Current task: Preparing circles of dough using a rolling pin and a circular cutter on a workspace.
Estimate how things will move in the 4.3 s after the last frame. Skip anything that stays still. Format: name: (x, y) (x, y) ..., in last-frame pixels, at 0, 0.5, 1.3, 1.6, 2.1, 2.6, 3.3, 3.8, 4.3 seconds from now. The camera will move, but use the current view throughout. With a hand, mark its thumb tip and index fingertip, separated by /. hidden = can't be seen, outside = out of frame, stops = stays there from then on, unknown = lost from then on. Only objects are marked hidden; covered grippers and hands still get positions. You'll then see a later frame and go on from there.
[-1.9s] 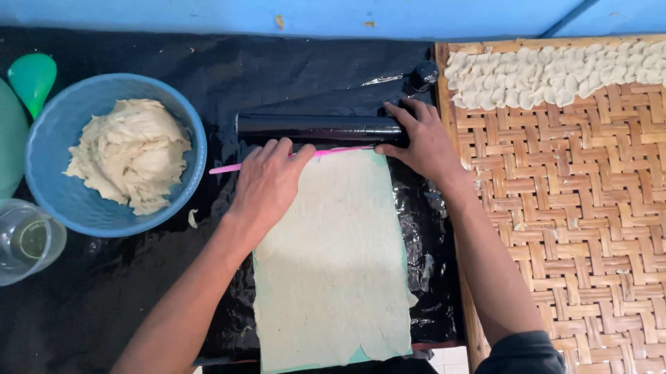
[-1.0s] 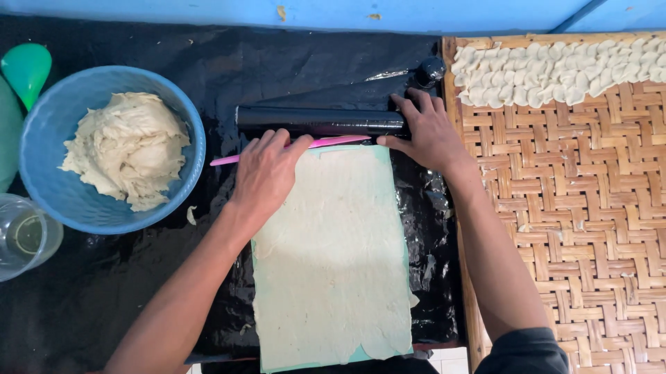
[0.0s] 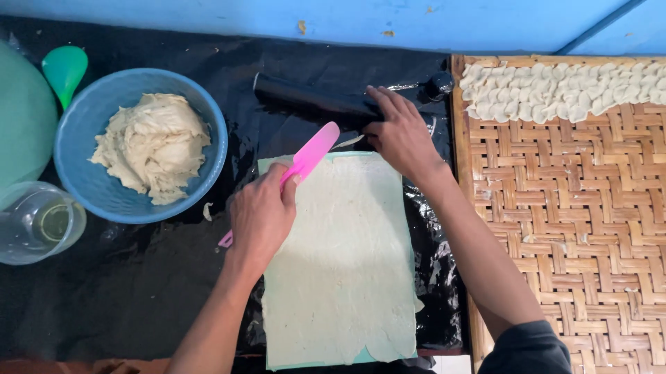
pink spatula: (288, 177) (278, 122) (329, 135) (299, 150) (335, 164) (334, 167) (338, 190) (238, 204) (238, 206)
black rolling pin: (328, 103) (346, 94) (356, 93) (357, 91) (357, 91) (357, 92) (356, 92) (357, 106) (349, 161)
left hand: (294, 178)/(285, 174) (294, 123)/(293, 129) (344, 131)/(338, 136) (325, 136)/(312, 143) (355, 161)/(347, 159) (350, 157)/(342, 164) (335, 205)/(358, 175) (256, 220)/(239, 188) (334, 177)/(344, 149)
right hand: (371, 141)/(370, 136) (404, 139)/(391, 122) (421, 131)/(401, 122) (422, 129)/(402, 121) (421, 130)/(400, 121) (422, 130)/(401, 123) (418, 125)/(413, 114) (419, 152)/(432, 109) (401, 167)/(394, 131)

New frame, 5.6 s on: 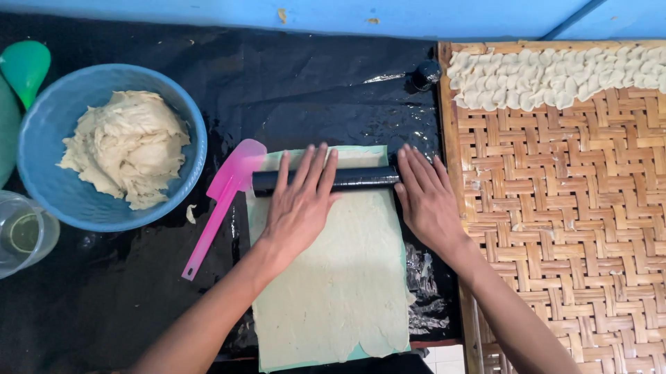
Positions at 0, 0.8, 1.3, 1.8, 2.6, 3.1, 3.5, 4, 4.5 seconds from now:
black rolling pin: (341, 179) (347, 192) (272, 102) (292, 110) (264, 95) stops
small black circular cutter: (425, 75) (425, 75) (425, 75) (425, 75) (425, 75) (427, 73) (306, 151) (304, 155) (305, 156)
dough sheet on green plastic mat: (328, 256) (328, 256) (342, 245) (356, 224) (362, 235) stops
left hand: (339, 195)/(332, 152) (328, 209)/(334, 177) (273, 147)/(242, 129) (303, 183)/(270, 150) (297, 130)/(280, 107) (295, 125)/(296, 127) (284, 127)/(284, 138) (278, 125)/(282, 130) (283, 132)/(285, 127)
right hand: (397, 185)/(399, 151) (426, 188)/(442, 149) (402, 140)/(397, 137) (433, 125)/(428, 123) (443, 116)/(454, 94) (412, 85)/(434, 51) (298, 167)/(312, 135) (296, 169)/(307, 141) (297, 167)/(312, 140)

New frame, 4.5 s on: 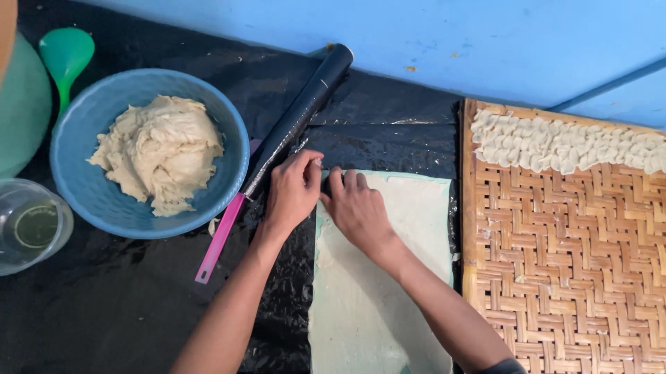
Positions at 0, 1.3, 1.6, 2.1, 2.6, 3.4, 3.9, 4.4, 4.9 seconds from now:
small black circular cutter: (330, 186) (353, 189) (385, 185) (380, 188) (377, 189) (411, 194) (401, 189) (438, 185) (425, 189)
left hand: (316, 161)/(319, 156) (314, 168)/(319, 165) (315, 169)/(320, 165) (325, 163)/(318, 171) stops
right hand: (322, 195)/(340, 171) (345, 195)/(364, 182) (373, 191)/(393, 177) (371, 199)/(391, 180) (366, 194)/(388, 184) (399, 201)/(422, 190) (388, 193)/(410, 190) (425, 189)/(442, 178) (408, 191)/(432, 191)

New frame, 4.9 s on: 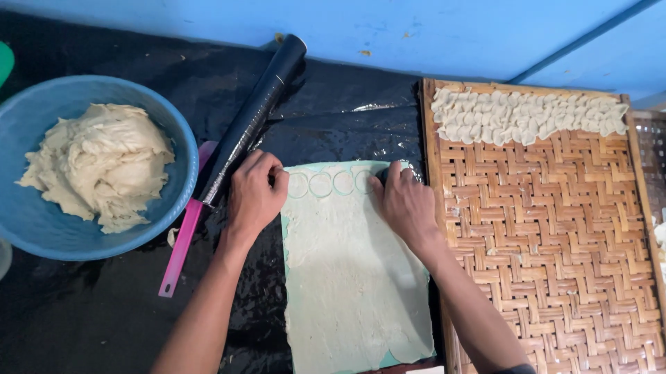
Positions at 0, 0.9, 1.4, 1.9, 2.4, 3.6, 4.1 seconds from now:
small black circular cutter: (384, 178) (406, 176) (414, 169) (299, 209) (297, 208) (319, 207) (355, 209)
right hand: (370, 180)/(395, 177) (394, 180)/(417, 173) (401, 173)/(422, 170) (289, 223)/(307, 195) (286, 218)/(309, 197) (310, 214)/(331, 198) (346, 216)/(365, 195)

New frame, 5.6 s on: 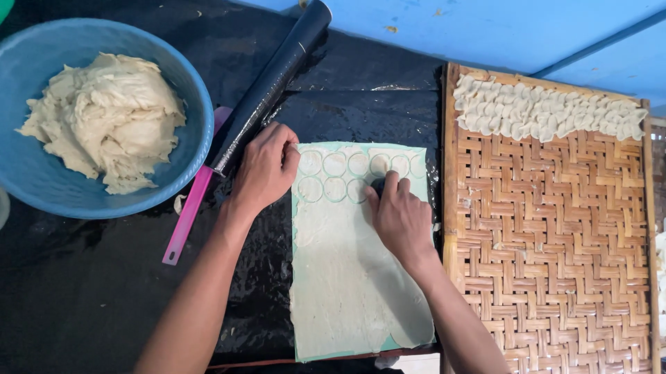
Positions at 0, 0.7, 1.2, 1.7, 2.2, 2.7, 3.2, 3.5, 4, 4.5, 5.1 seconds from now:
small black circular cutter: (380, 188) (416, 187) (402, 188) (430, 178) (420, 187) (447, 172) (437, 159) (413, 161) (304, 205) (304, 205) (329, 204)
right hand: (367, 191)/(390, 180) (408, 188)/(425, 176) (387, 192)/(409, 185) (411, 184)/(430, 176) (406, 188)/(430, 188) (436, 172)/(451, 173) (441, 155)/(440, 162) (399, 160)/(416, 153) (287, 219)/(311, 198) (294, 218)/(318, 197) (317, 217)/(336, 191)

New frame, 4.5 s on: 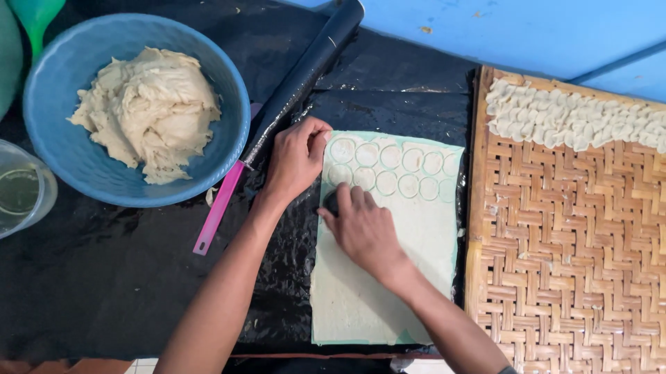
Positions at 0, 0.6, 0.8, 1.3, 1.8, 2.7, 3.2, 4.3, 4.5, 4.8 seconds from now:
small black circular cutter: (333, 202) (359, 202) (357, 201) (361, 201) (388, 208) (407, 221) (403, 207) (420, 208) stops
dough sheet on green plastic mat: (385, 237) (385, 237) (385, 237) (385, 237) (385, 237) (374, 236) (372, 226) stops
left hand: (327, 131)/(325, 131) (328, 130)/(324, 129) (328, 129)/(325, 130) (328, 130)/(326, 130) (329, 131)/(324, 132) (331, 123)/(329, 121) (333, 116)/(331, 116) stops
right hand: (322, 214)/(347, 194) (345, 214)/(366, 190) (348, 206)/(376, 193) (351, 210)/(372, 188) (377, 218)/(399, 195) (395, 226)/(416, 213) (392, 213)/(413, 195) (408, 214)/(430, 197) (403, 209)/(428, 209) (407, 207)/(432, 205)

